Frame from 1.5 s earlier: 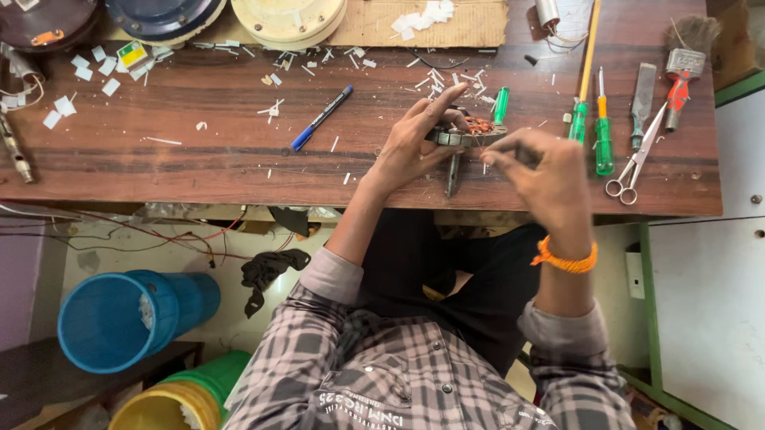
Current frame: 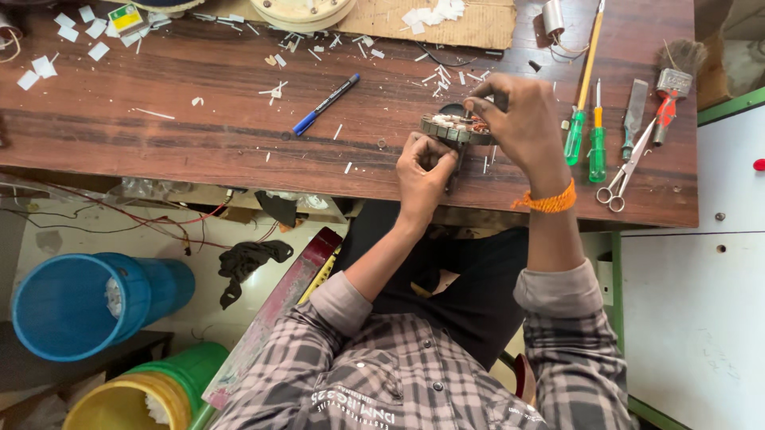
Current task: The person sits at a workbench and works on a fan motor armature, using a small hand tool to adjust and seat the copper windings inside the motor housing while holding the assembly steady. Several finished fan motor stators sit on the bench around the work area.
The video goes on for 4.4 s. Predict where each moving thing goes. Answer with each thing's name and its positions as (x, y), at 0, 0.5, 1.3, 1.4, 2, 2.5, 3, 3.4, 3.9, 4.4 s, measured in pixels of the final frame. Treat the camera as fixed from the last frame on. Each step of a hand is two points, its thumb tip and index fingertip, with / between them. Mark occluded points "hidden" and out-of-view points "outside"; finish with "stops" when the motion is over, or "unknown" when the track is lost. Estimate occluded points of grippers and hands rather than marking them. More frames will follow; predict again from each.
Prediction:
fan motor armature with copper windings and shaft: (458, 130) (475, 134) (469, 134) (469, 133) (465, 130) (466, 131) (471, 134) (470, 134) (465, 131) (462, 130)
small dark hand tool: (500, 102) (559, 113) (476, 185) (478, 187) (507, 166) (518, 96) (545, 149) (491, 182) (495, 197) (498, 120)
left hand: (454, 153)/(447, 160) (469, 153)/(472, 109) (463, 148)/(481, 115) (458, 155)/(480, 130) (453, 162)/(446, 159) (456, 146)/(455, 147) (469, 149)/(480, 94) (468, 147)/(487, 120) (446, 173)/(456, 163) (453, 155)/(447, 160)
right hand: (469, 101)/(479, 96) (524, 106)/(528, 104) (456, 176)/(461, 172) (459, 176)/(463, 172) (479, 157)/(485, 152) (492, 97)/(496, 91) (505, 143)/(509, 139) (467, 175)/(474, 171) (471, 186)/(476, 181) (468, 115)/(474, 110)

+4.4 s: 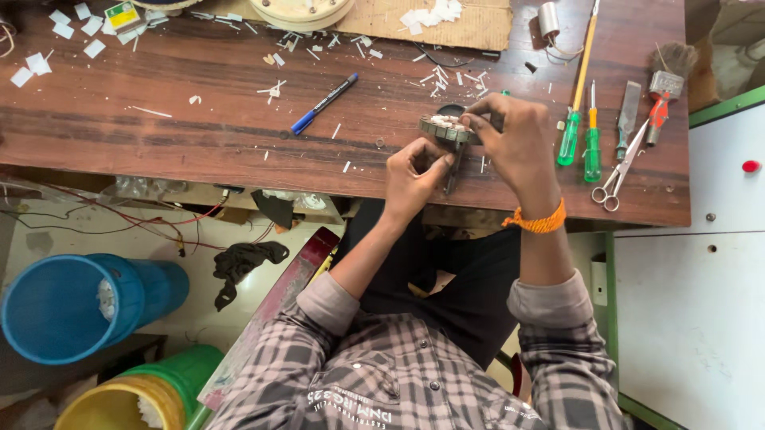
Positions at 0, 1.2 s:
small dark hand tool: (495, 119) (535, 154)
left hand: (450, 155)/(444, 160) (460, 148)/(465, 88)
right hand: (465, 115)/(471, 110) (494, 153)/(498, 148)

